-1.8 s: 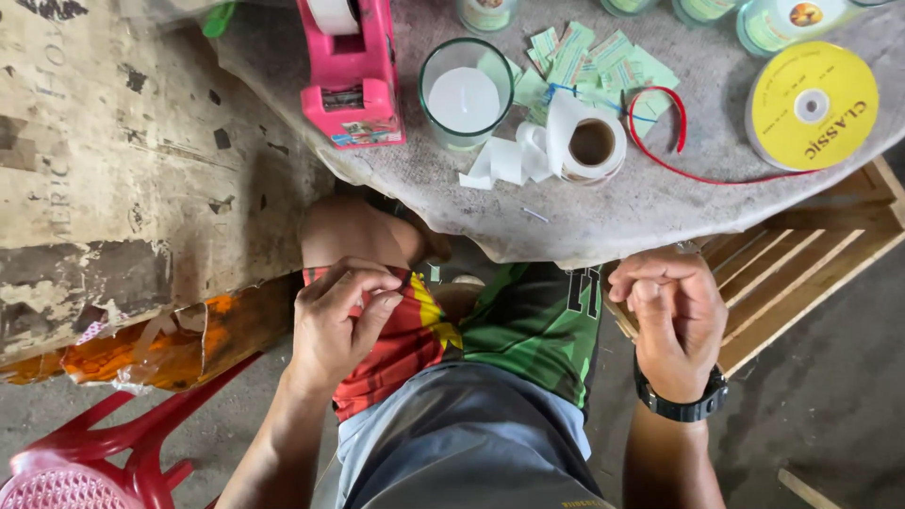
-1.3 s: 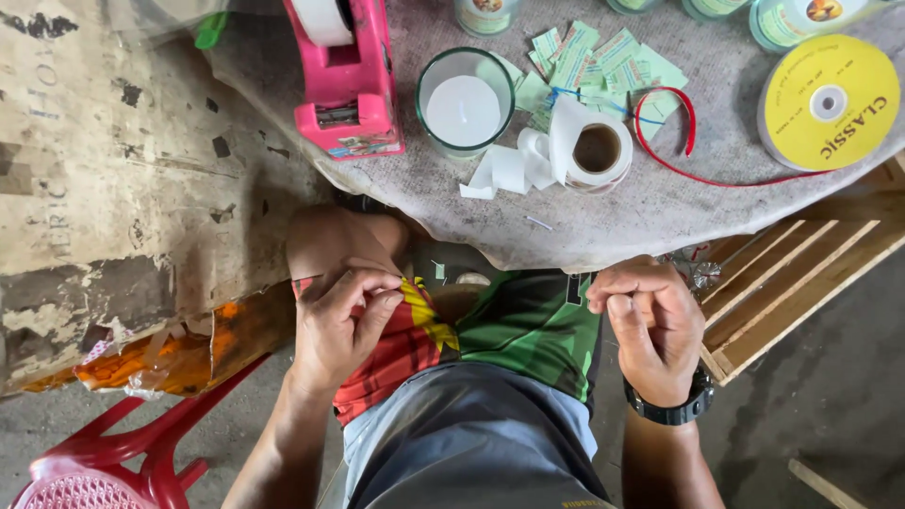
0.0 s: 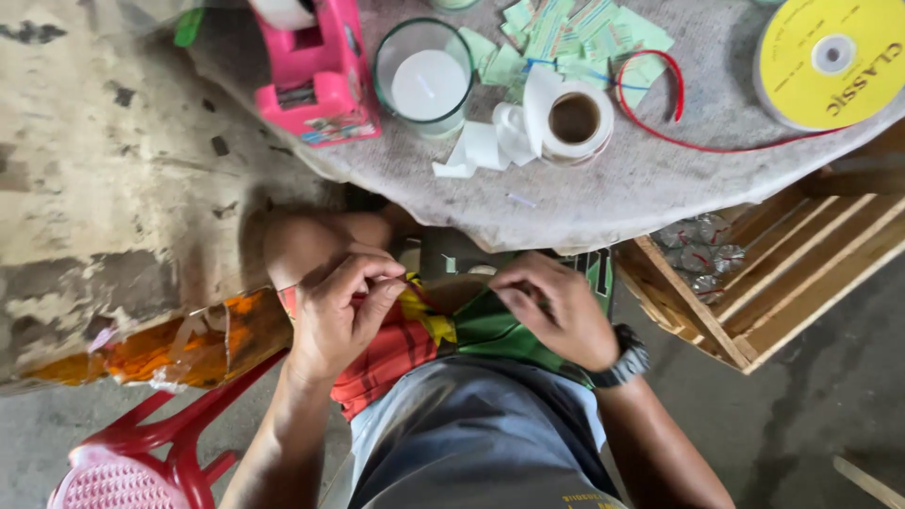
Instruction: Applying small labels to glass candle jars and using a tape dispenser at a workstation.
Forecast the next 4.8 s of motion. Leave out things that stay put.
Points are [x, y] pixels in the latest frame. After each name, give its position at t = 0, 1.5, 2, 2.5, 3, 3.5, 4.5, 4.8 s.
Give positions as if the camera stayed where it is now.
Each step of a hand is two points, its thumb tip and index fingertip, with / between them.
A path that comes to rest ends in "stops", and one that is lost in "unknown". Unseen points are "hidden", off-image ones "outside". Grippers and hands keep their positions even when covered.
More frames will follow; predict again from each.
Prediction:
glass candle jar: [424, 76] [424, 76] [424, 76] [424, 76] [424, 76] [424, 76] [458, 163] [449, 175]
small round picture sticker: hidden [432, 219] [415, 295] [430, 340] [443, 303] [385, 311] [318, 223] [356, 215]
left hand: [401, 278]/[399, 273] [365, 179]/[400, 183] [346, 337]/[342, 330] [423, 345]/[423, 354] [420, 348]/[407, 355] [380, 323]/[368, 298] [285, 222]/[309, 243] [337, 214]/[334, 226]
right hand: [504, 290]/[496, 287] [433, 218]/[432, 215] [426, 291]/[414, 291] [447, 328]/[431, 341] [455, 307]/[455, 312] [411, 308]/[408, 306] [460, 126]/[420, 74] [483, 129]/[416, 82]

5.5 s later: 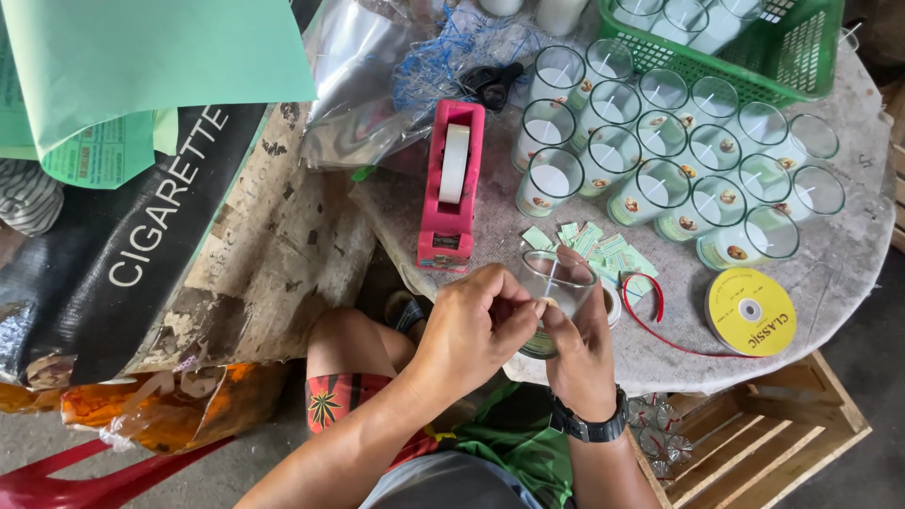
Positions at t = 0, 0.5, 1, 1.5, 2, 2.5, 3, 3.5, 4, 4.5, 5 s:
glass candle jar: [554, 300] [561, 315] [554, 310] [545, 319] [540, 326] [495, 312] [499, 304] [511, 304] [514, 331] [525, 329] [532, 331]
small round picture sticker: [546, 303] [548, 310] [549, 317] [551, 325] [551, 324] [508, 313] [512, 303] [515, 299] [511, 345] [521, 340] [532, 335]
left hand: [534, 305]/[520, 307] [551, 312]/[511, 314] [554, 313]/[502, 307] [545, 317]/[499, 315] [476, 265]/[468, 292] [449, 222]/[432, 229] [438, 263]/[438, 262] [408, 281]/[413, 282] [507, 336]/[480, 326] [518, 336]/[468, 318] [516, 331]/[491, 319]
right hand: [553, 309]/[573, 252] [556, 340]/[575, 264] [550, 335]/[568, 260] [551, 333]/[550, 269] [550, 337]/[539, 272] [510, 327]/[507, 261] [516, 314]/[509, 255] [522, 307]/[510, 251] [510, 347]/[520, 275] [520, 361]/[534, 275] [543, 344]/[532, 274]

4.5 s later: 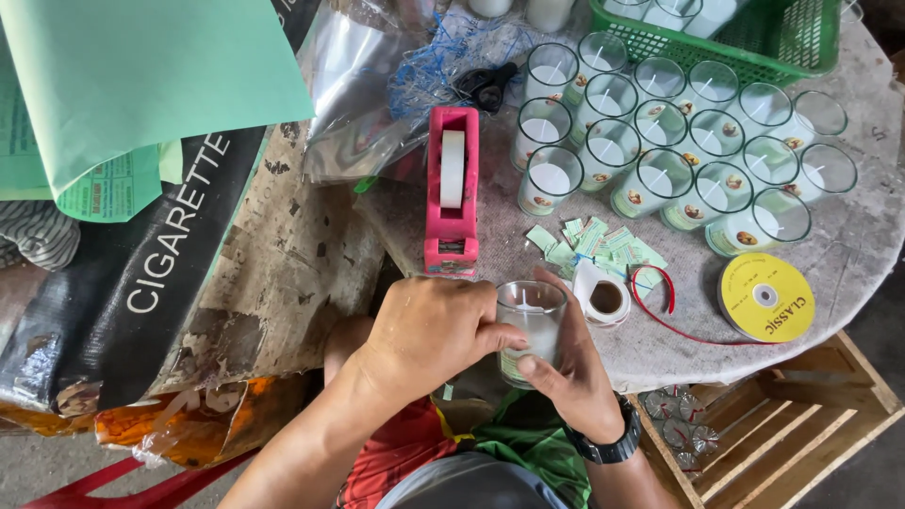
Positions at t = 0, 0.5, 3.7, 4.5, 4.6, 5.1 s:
glass candle jar: [530, 329] [537, 332] hidden [865, 107] stops
glass candle jar: hidden hidden [757, 5] [521, 239] stops
left hand: [524, 337]/[473, 322] [520, 332]/[495, 321] [429, 314]/[426, 311] [454, 351]/[450, 347] [484, 355]/[480, 351] [546, 357]/[541, 356]
right hand: [526, 362]/[536, 274] [547, 344]/[534, 274] outside [667, 212]/[662, 200] [669, 229]/[669, 221] [626, 234]/[655, 221]

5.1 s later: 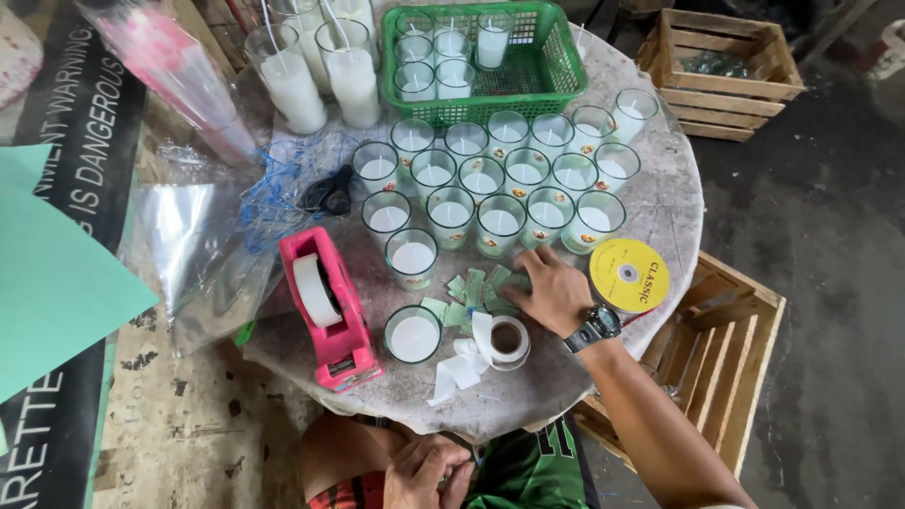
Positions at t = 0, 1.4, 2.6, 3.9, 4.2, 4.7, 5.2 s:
glass candle jar: [413, 335] [413, 335] [470, 376] [452, 366] [421, 375] [413, 361] [410, 362]
small green paper label: hidden [486, 354] [427, 431] [437, 399] [405, 415] [397, 392] [390, 395]
left hand: [468, 458]/[463, 458] [448, 413]/[431, 385] [403, 428]/[394, 434] [398, 409]/[386, 420] [310, 381]/[303, 388] [326, 405]/[331, 407] [317, 414]/[305, 432]
right hand: [503, 288]/[521, 267] [500, 353]/[496, 334] [445, 402]/[444, 347] [439, 421]/[437, 340] [406, 433]/[399, 349] [397, 412]/[403, 335] [393, 413]/[392, 339]

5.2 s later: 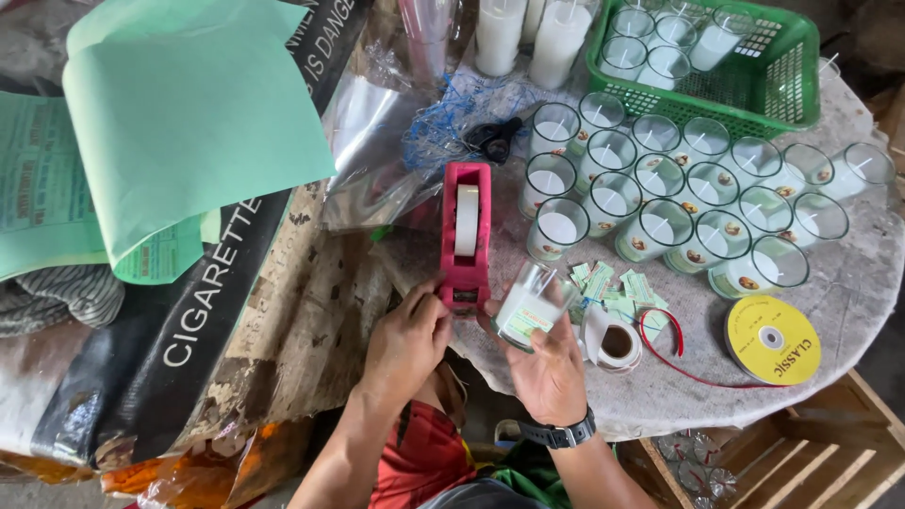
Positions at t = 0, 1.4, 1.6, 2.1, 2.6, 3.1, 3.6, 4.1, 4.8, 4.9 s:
glass candle jar: [534, 307] [568, 369] [579, 356] [555, 345] [533, 327] [527, 327] [546, 361] [554, 391] [544, 384] [542, 378]
small green paper label: [529, 322] [575, 397] [584, 384] [555, 366] [535, 343] [529, 344] [548, 387] [559, 401] [540, 409] [539, 407]
left hand: [448, 312]/[435, 321] [523, 370]/[504, 272] [521, 381]/[503, 292] [453, 323]/[438, 303] [470, 281]/[467, 282] [452, 317]/[444, 323] [539, 373]/[537, 373] [575, 375]/[577, 382] [545, 395]/[551, 342] [546, 393]/[550, 339]
right hand: [532, 338]/[545, 276] [586, 404]/[554, 319] [601, 393]/[561, 318] [564, 376]/[547, 308] [541, 350]/[524, 298] [535, 353]/[521, 295] [566, 373]/[552, 320] [581, 377]/[559, 327] [548, 417]/[537, 335] [543, 413]/[541, 336]

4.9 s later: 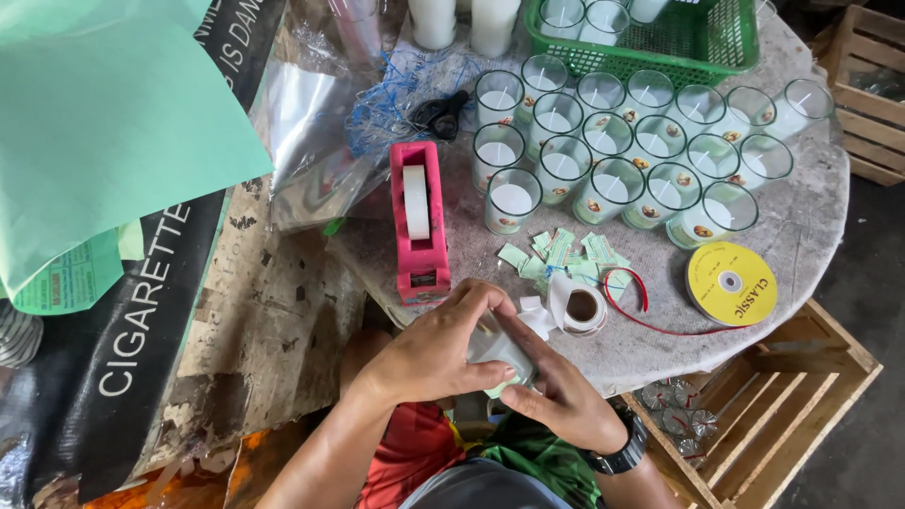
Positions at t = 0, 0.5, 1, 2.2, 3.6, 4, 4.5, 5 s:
glass candle jar: [501, 356] [499, 345] [519, 362] [507, 287] stops
white sticker roll with trailing backing paper: [580, 307] [580, 307] [580, 307] [597, 325] [578, 324] [582, 302] [577, 293] [577, 293]
small round picture sticker: hidden hidden hidden hidden hidden hidden [546, 375] [511, 328]
left hand: [507, 370]/[505, 316] [508, 353]/[505, 287] [520, 382]/[529, 312] [610, 343]/[609, 323] [560, 330]/[549, 325] [536, 359]/[528, 321] [530, 378]/[517, 323] [498, 328]/[493, 336]
right hand: [503, 392]/[499, 314] [500, 376]/[503, 298] [545, 351]/[524, 320] [609, 347]/[596, 325] [572, 351]/[583, 345] [574, 329]/[592, 299] [561, 364]/[560, 382] [555, 328]/[549, 317]

